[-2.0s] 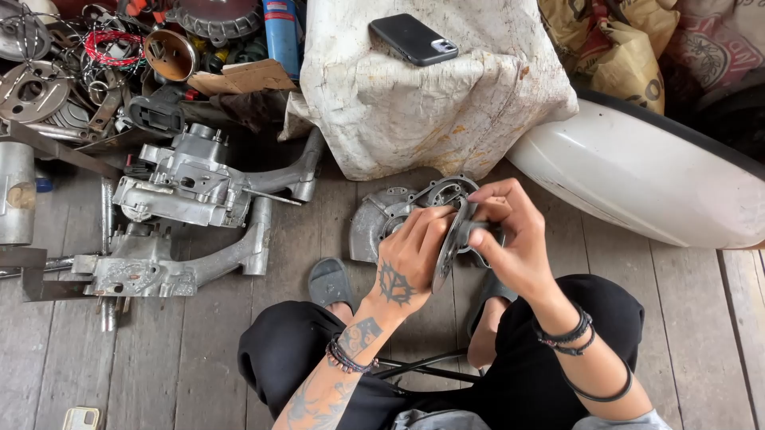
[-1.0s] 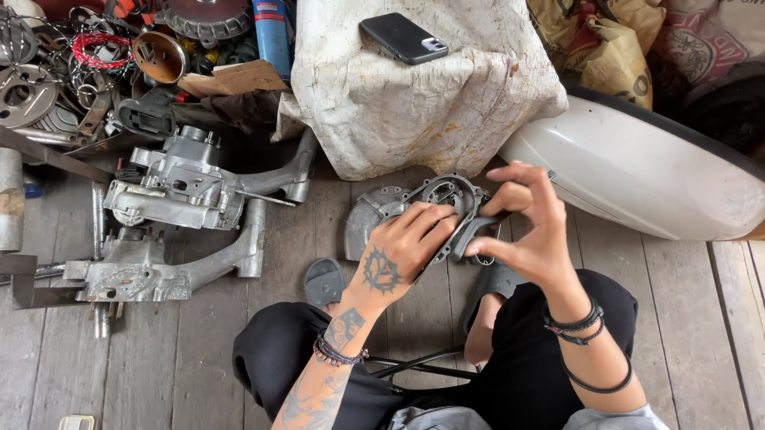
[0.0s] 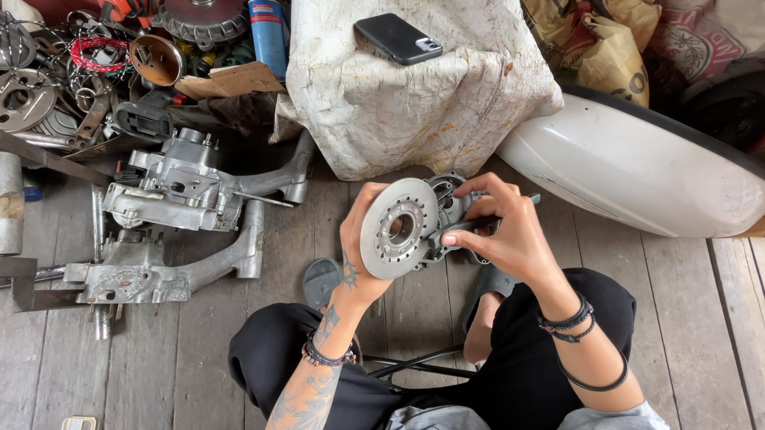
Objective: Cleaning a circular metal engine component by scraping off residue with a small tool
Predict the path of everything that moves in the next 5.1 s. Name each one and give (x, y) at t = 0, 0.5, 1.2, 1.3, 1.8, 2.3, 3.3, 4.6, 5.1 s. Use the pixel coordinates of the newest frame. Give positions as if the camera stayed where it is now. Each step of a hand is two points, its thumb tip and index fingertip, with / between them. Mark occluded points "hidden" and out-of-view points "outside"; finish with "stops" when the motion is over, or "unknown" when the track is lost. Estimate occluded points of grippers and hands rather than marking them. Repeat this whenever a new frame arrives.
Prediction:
perforated round metal disc: (399, 227) (396, 218) (417, 225) (416, 224) (416, 225) (410, 223) (405, 218) (397, 220) (408, 230)
dark gray handled brush: (484, 222) (453, 242) (450, 244) (450, 243) (447, 247) (457, 231) (458, 233) (462, 235) (487, 189)
left hand: (416, 205)/(410, 197) (411, 253)/(394, 195) (443, 250)/(418, 206) (441, 252)/(415, 205) (440, 245)/(416, 209) (430, 258)/(407, 201) (428, 264)/(400, 197) (423, 232)/(413, 184) (427, 240)/(427, 181)
right hand: (442, 243)/(458, 199) (412, 273)/(438, 230) (413, 275)/(443, 248) (411, 274)/(441, 247) (408, 281)/(438, 252) (417, 258)/(445, 232) (417, 268)/(440, 235) (423, 268)/(447, 235) (473, 206)/(458, 195)

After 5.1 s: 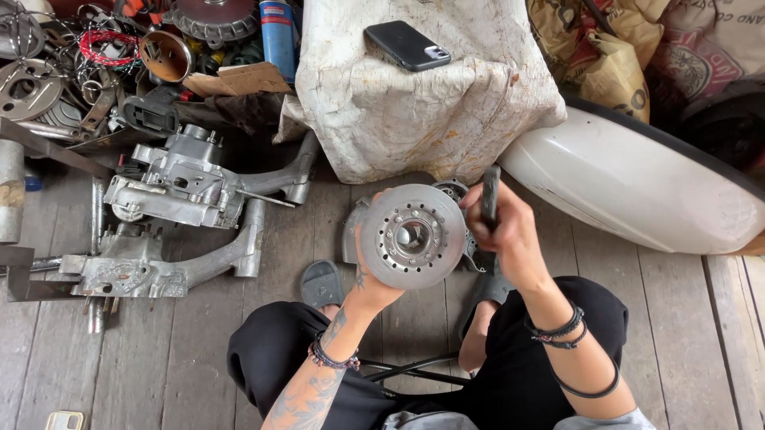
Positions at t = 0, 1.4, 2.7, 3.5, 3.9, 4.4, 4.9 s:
perforated round metal disc: (412, 235) (466, 234) (466, 227) (469, 233) (461, 224) stops
dark gray handled brush: (490, 198) (550, 221) (550, 215) (556, 246) (539, 208) stops
left hand: (430, 245)/(433, 187) (412, 248)/(410, 162) (394, 249)/(431, 196) (397, 270)/(432, 205) (398, 250)/(427, 190) stops
right hand: (477, 214)/(461, 203) (510, 202)/(487, 208) (516, 197)/(495, 200) (520, 214)/(501, 204) (500, 190)/(477, 193) (506, 187)/(485, 192) (507, 188)/(484, 190)

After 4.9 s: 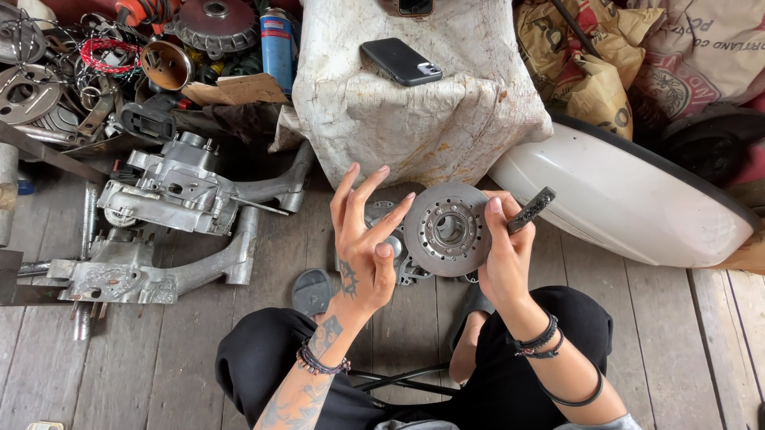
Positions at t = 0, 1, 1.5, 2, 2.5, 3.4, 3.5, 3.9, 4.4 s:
perforated round metal disc: (449, 228) (463, 214) (420, 225) (436, 237) (437, 238) (418, 212) (419, 211) (448, 179) (462, 209)
dark gray handled brush: (525, 216) (526, 199) (464, 199) (498, 212) (473, 242) (561, 165) (540, 160) (541, 178) (538, 162)
left hand: (384, 248)/(417, 197) (447, 280)/(435, 187) (450, 233)/(433, 201) (450, 229)/(438, 218) (443, 253)/(437, 221) (463, 232)/(450, 202) (462, 230)/(447, 198) (482, 209)/(465, 169) (490, 219)/(475, 173)
right hand: (493, 197)/(472, 198) (506, 188)/(483, 188) (487, 226)/(464, 188) (463, 210)/(476, 206) (427, 251)/(445, 234) (551, 156)/(523, 140) (563, 145)/(529, 146) (535, 170)/(525, 162) (519, 164)/(498, 157)

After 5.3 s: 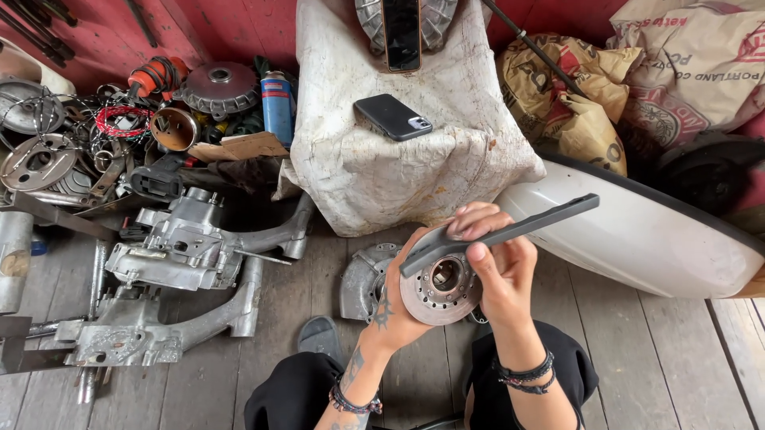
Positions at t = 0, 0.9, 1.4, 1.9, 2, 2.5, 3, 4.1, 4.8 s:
dark gray handled brush: (502, 234) (502, 224) (471, 244) (474, 244) (485, 241) (492, 238) (502, 233) (484, 243) (469, 252)
right hand: (469, 243)/(463, 239) (479, 227)/(469, 224) (443, 258)/(435, 254) (444, 263)/(439, 265) (456, 259)/(450, 263) (464, 251)/(456, 256) (473, 247)/(465, 253) (456, 258)/(449, 262) (438, 271)/(433, 272)

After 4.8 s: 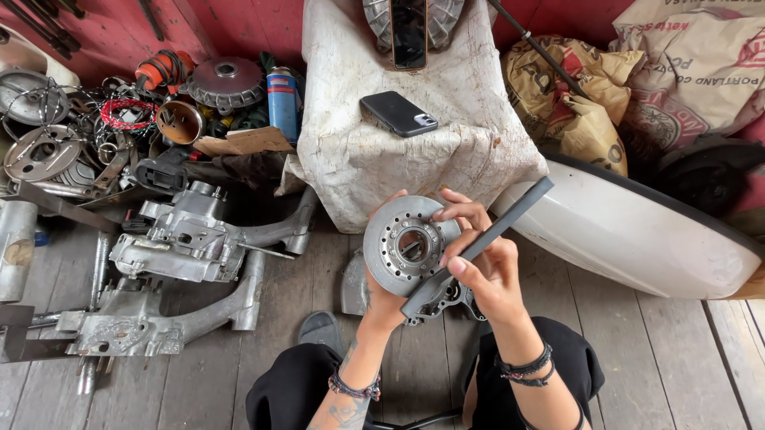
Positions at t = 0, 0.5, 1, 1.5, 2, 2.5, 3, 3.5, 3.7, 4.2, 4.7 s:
perforated round metal disc: hidden hidden hidden hidden (449, 283) (448, 279) (415, 250) (408, 248) (403, 247) (411, 261) (405, 252)
dark gray handled brush: (479, 245) (484, 236) (471, 245) (482, 241) (495, 239) (561, 208) (524, 224) (517, 228) (494, 244) (567, 205) (540, 224)
right hand: (449, 263)/(443, 265) (457, 249)/(449, 252) (441, 262)/(435, 264) (455, 257)/(445, 255) (466, 254)/(455, 253) (545, 204)/(529, 203) (501, 231)/(486, 229) (494, 238)/(478, 239) (468, 263)/(457, 261) (546, 199)/(535, 190) (528, 238)/(535, 198)

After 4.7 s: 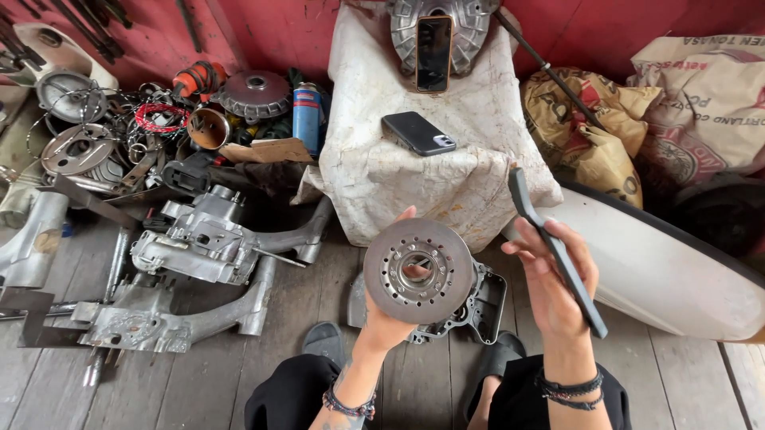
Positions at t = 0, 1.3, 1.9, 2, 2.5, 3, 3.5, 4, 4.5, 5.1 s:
perforated round metal disc: (417, 270) (420, 272) (426, 274) stops
dark gray handled brush: (556, 251) (472, 274) (444, 309) (453, 299) (449, 308) (445, 319) (448, 316) (446, 327) stops
left hand: (371, 255)/(365, 235) (434, 265)/(415, 229) (427, 263)/(426, 234) (433, 266)/(429, 235) (436, 263)/(434, 233) (432, 262)/(435, 232) (428, 260)/(438, 233) (423, 261)/(434, 232) (426, 261)/(435, 231) (432, 268)/(436, 233)
right hand: (543, 264)/(551, 226) (481, 285)/(479, 284) (451, 320)/(452, 319) (460, 306)/(466, 299) (450, 318)/(445, 346) (447, 328)/(449, 363) (452, 324)/(450, 361) (450, 334)/(453, 371) (446, 333)/(449, 372) (445, 337)/(447, 377)

